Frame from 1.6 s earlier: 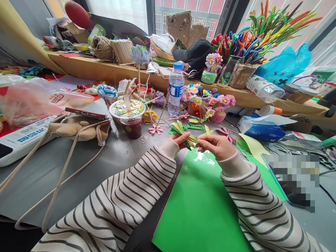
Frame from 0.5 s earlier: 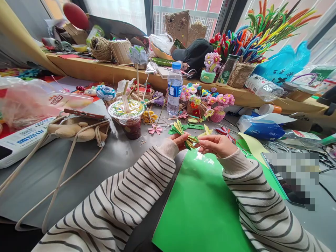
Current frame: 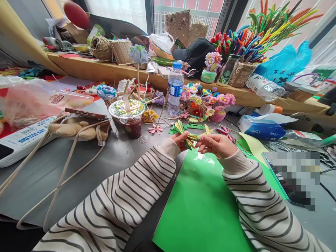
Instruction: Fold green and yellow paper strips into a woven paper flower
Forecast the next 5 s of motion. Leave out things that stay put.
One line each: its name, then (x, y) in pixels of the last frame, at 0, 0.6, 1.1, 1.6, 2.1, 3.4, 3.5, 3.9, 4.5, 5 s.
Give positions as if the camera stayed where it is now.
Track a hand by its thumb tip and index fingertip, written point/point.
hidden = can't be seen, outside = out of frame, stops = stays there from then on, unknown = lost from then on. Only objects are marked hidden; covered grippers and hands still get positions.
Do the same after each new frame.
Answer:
green and yellow folded paper flower: (186, 136) (187, 136) (187, 137) (186, 136) (185, 131) (187, 134) (187, 134) (189, 140) stops
left hand: (189, 132)/(191, 135) (184, 133)/(190, 134) (185, 139)/(191, 136) (187, 138)/(190, 132) (189, 134)/(191, 129) (188, 142)/(195, 142) (188, 141)/(195, 141) (191, 143)/(193, 145) stops
right hand: (202, 137)/(198, 141) (200, 140)/(195, 141) (204, 139)/(197, 142) (203, 141)/(196, 142) (195, 143)/(192, 138) (196, 141)/(196, 146) (197, 142)/(196, 147) (196, 145)/(197, 152) (197, 145)/(196, 152) (196, 146)/(191, 148)

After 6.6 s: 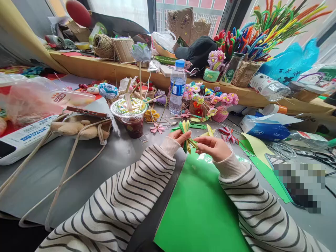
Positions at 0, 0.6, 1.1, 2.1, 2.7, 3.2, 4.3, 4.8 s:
left hand: (193, 132)/(189, 138) (194, 134)/(189, 146) (190, 131)/(183, 142) (189, 131)/(189, 144) (193, 134)/(184, 142) stops
right hand: (196, 146)/(194, 142) (197, 147)/(196, 143) (196, 145)/(194, 150) (196, 148)/(193, 150) (191, 149)/(191, 152) (190, 146)/(192, 151) stops

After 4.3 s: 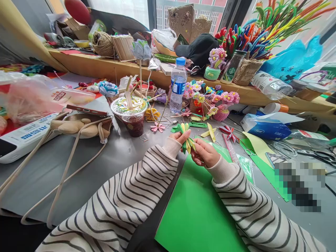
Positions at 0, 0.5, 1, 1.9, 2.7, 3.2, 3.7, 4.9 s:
green and yellow folded paper flower: (187, 139) (186, 139) (186, 135) (188, 130) (189, 130) (188, 130) (189, 128) (187, 131)
left hand: (192, 130)/(185, 142) (188, 129)/(186, 143) (188, 128)/(189, 137) (192, 131)/(191, 129) (197, 140)/(193, 139) (196, 140)/(193, 139) (198, 138)/(192, 137) (193, 137)/(193, 132)
right hand: (193, 143)/(192, 148) (192, 143)/(191, 147) (193, 143)/(192, 145) (198, 143)/(194, 137) stops

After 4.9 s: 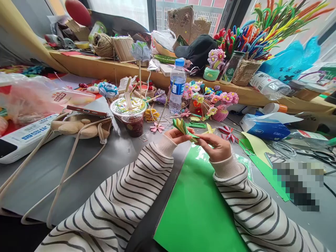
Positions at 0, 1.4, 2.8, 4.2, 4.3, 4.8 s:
green and yellow folded paper flower: (186, 131) (189, 142) (197, 144) stops
right hand: (199, 141)/(195, 136) (198, 147)/(191, 139) (211, 137)/(211, 133) (206, 138)/(209, 134) stops

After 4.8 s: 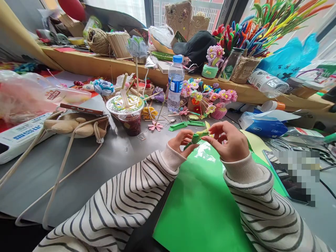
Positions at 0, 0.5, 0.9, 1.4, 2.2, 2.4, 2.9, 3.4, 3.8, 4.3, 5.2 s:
green and yellow folded paper flower: (195, 139) (195, 140) (196, 141) (194, 142) (194, 140) (194, 140) (194, 141) (192, 144) (190, 147) (189, 146) (190, 140)
left hand: (199, 146)/(193, 135) (200, 148)/(194, 136) (200, 149)/(193, 137) (198, 148)/(198, 138) (198, 146)/(196, 137) (197, 145)/(195, 136) (198, 145)/(196, 138) (198, 147)/(192, 147) (199, 144)/(193, 147) (198, 143)/(191, 147) (196, 138)/(190, 140)
right hand: (204, 137)/(209, 132) (204, 136)/(208, 132) (202, 139)/(207, 135) (202, 141)/(207, 138) (204, 136)/(205, 136) (204, 137)/(205, 136) (202, 138)/(206, 139) (199, 143)/(202, 145) (199, 143)/(202, 145) (198, 146)/(202, 147) (194, 141)/(194, 141)

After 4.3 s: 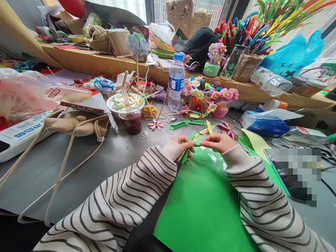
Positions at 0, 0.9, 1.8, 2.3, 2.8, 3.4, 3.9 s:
green and yellow folded paper flower: (190, 145) (191, 139) (190, 138) (190, 138) (192, 139) stops
left hand: (199, 142)/(191, 145) (197, 136)/(191, 138) (195, 134)/(191, 137) (196, 135)/(191, 137) (198, 141)/(192, 140) (198, 142)/(192, 142) (198, 144)/(189, 144)
right hand: (199, 145)/(203, 146) (195, 139)/(195, 140) (208, 129)/(203, 130) (208, 129)/(203, 130) (198, 137)/(202, 139) stops

